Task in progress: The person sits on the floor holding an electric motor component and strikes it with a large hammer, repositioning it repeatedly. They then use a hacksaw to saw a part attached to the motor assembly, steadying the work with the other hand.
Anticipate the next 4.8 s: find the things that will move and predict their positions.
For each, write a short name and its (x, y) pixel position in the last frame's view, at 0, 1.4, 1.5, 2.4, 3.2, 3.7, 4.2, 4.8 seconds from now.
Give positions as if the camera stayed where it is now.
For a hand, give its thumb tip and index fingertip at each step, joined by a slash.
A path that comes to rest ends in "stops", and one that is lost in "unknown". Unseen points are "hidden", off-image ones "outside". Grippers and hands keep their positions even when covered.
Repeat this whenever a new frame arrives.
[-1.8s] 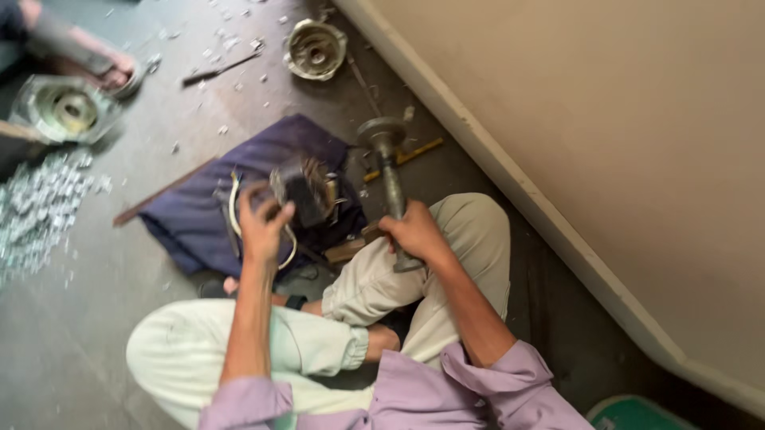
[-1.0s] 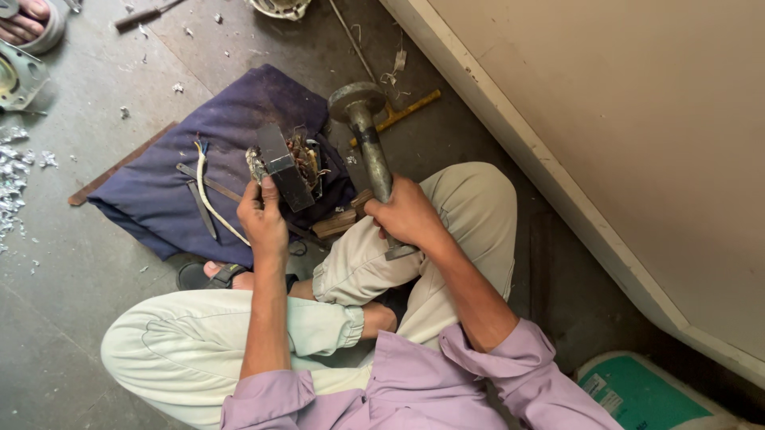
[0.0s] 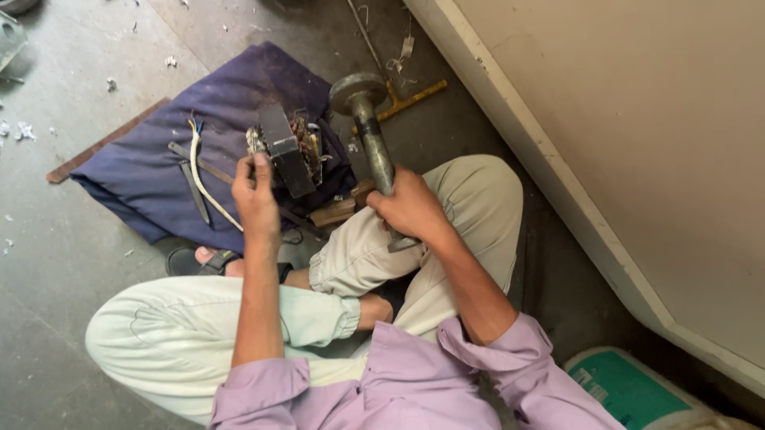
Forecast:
metal shaft hammer with disc head: (375, 153) (359, 160) (359, 157) (362, 160) (377, 152) (384, 151) (383, 144) (378, 134)
flat dark steel chisel: (195, 193) (156, 220) (146, 207) (297, 94) (298, 110) (303, 101) (304, 90) (298, 83)
left hand: (261, 156)/(272, 158) (80, 198)/(127, 198) (64, 190)/(110, 190) (313, 92)/(291, 73) (315, 122)/(266, 55) (323, 117)/(300, 60) (323, 106)/(302, 54) (313, 93)/(292, 46)
right hand: (374, 195)/(384, 190) (359, 204)/(373, 189) (358, 206)/(374, 189) (361, 204)/(376, 190) (372, 194)/(383, 186) (379, 189)/(389, 179) (380, 180)/(386, 173) (375, 167)/(381, 158)

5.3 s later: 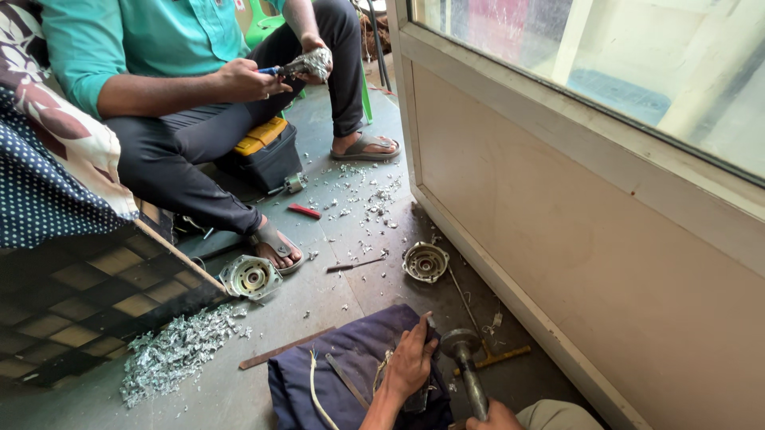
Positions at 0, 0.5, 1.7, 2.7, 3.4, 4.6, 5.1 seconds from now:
metal shaft hammer with disc head: (475, 388) (484, 382) (478, 381) (539, 365) (495, 383) (518, 393) (555, 389)
flat dark steel chisel: (429, 334) hidden (434, 348) (426, 344) (411, 337) (434, 357) (438, 359)
left hand: (434, 343)/(426, 312) (433, 347)/(427, 323) (438, 355)/(434, 330) (434, 353)/(429, 335) (423, 344)/(421, 333) (438, 369)/(434, 343) (445, 371)/(439, 345)
right hand: (465, 418)/(470, 399) (474, 414)/(478, 393) (473, 429)/(480, 392) (510, 418)/(518, 391) (478, 422)/(481, 407) outside/(512, 402) outside/(536, 420)

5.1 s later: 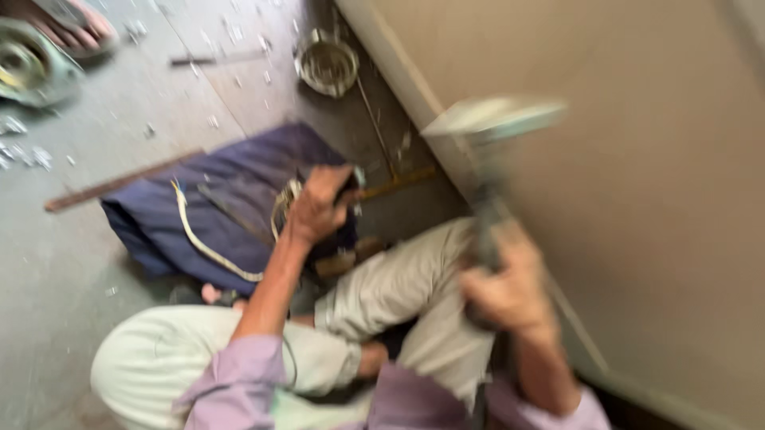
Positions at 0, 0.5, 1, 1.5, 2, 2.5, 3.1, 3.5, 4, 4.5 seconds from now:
metal shaft hammer with disc head: (488, 215) (534, 187) (552, 183) (455, 211) (410, 206) (398, 211) stops
flat dark steel chisel: (349, 184) (351, 184) (353, 186) (340, 195) (319, 203) (300, 172) (251, 183) (253, 218) (258, 229) (251, 237)
left hand: (356, 195)/(352, 169) (355, 193)/(352, 168) (360, 195)/(354, 174) (345, 205)/(347, 182) (333, 205)/(328, 189) (309, 167)/(304, 156) (278, 170)/(254, 185) (290, 187)/(272, 186) (299, 231)/(263, 203) (258, 191)/(257, 204)
right hand: (455, 273)/(463, 242) (490, 249)/(494, 229) (500, 256)/(509, 240) (432, 258)/(439, 245) (395, 246)/(396, 234) (388, 250)/(389, 238) stops

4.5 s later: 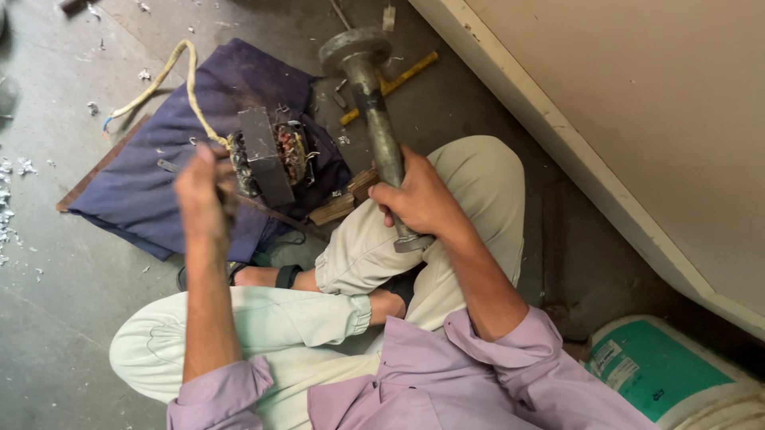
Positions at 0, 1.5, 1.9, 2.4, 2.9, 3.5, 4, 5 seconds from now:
metal shaft hammer with disc head: (380, 135) (392, 210) (559, 193) (599, 202) (379, 207) (395, 200) (382, 221) (381, 218)
flat dark steel chisel: (225, 203) (302, 153) (314, 137) (317, 138) (304, 146) (322, 128) (320, 133) (317, 140)
left hand: (208, 152)/(222, 162) (319, 164)/(304, 130) (334, 154)/(313, 126) (335, 154)/(312, 125) (331, 158)/(315, 122) (332, 150)/(324, 121) stops
right hand: (373, 189)/(377, 169) (384, 252)/(388, 217) (425, 239)/(439, 216) (461, 230)/(477, 216) (374, 245)/(382, 223) (391, 248)/(399, 224) (392, 257)/(396, 230) (387, 266)/(392, 238)

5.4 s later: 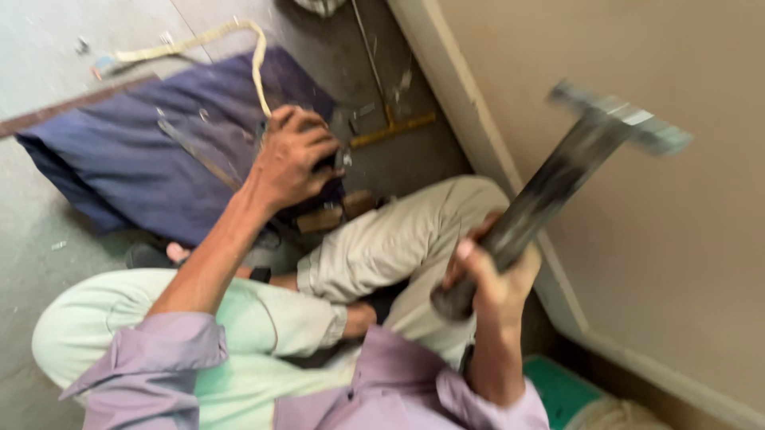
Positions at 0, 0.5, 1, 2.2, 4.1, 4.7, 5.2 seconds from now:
metal shaft hammer with disc head: (544, 197) (425, 179) (409, 181) (402, 176) (396, 220) (423, 211) (397, 212)
motor stator with white cable: (294, 155) (294, 155) (279, 160) (287, 147) stops
flat dark steel chisel: (332, 160) (230, 148) (225, 162) (272, 182) (343, 143) (347, 152) (347, 156)
left hand: (340, 175)/(339, 147) (252, 102)/(244, 114) (264, 131)/(243, 132) (263, 166)/(248, 176) (342, 159)/(344, 128) (344, 172)/(349, 145) (341, 170)/(342, 140)
right hand: (462, 246)/(477, 228) (398, 220)/(402, 203) (386, 221)/(389, 203) (381, 220)/(383, 203) (386, 264)/(395, 245) (401, 249)/(411, 216) (377, 245)/(393, 225)

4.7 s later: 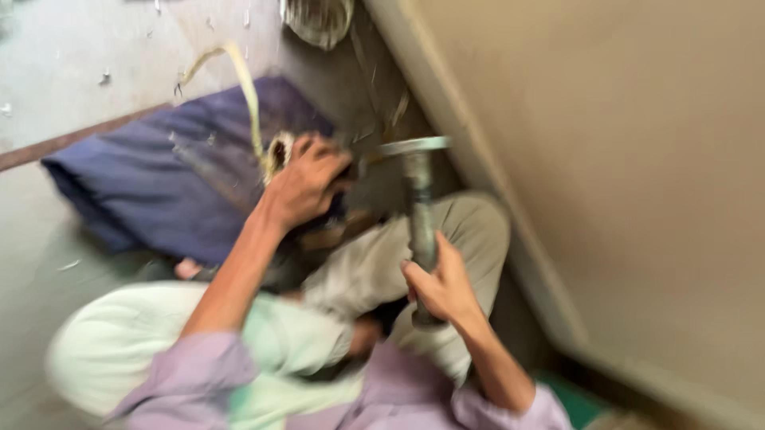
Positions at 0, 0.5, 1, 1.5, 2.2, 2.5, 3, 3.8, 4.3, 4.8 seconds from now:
metal shaft hammer with disc head: (422, 225) (398, 226) (419, 181) (401, 180) (395, 182) (408, 216) (398, 196) hidden hidden (406, 140)
flat dark steel chisel: (349, 171) (348, 175) (306, 91) (319, 123) (308, 199) (305, 185) (341, 166) (345, 156) (341, 160) (336, 163)
left hand: (346, 190)/(350, 164) (343, 188)/(344, 160) (319, 108)/(314, 94) (329, 138)/(318, 130) (300, 211)/(317, 185) (293, 196)/(305, 172) (335, 178)/(341, 152) (339, 155)/(341, 143) (327, 151)/(331, 139) (332, 151)/(333, 140)
right hand: (403, 261)/(411, 230) (380, 258)/(393, 240) (398, 219)/(401, 203) (384, 223)/(386, 205) (383, 224)/(385, 206) (385, 253)/(393, 222) (324, 201)/(335, 174) (259, 156)/(268, 125) (246, 124)/(256, 92) (344, 186)/(353, 157)

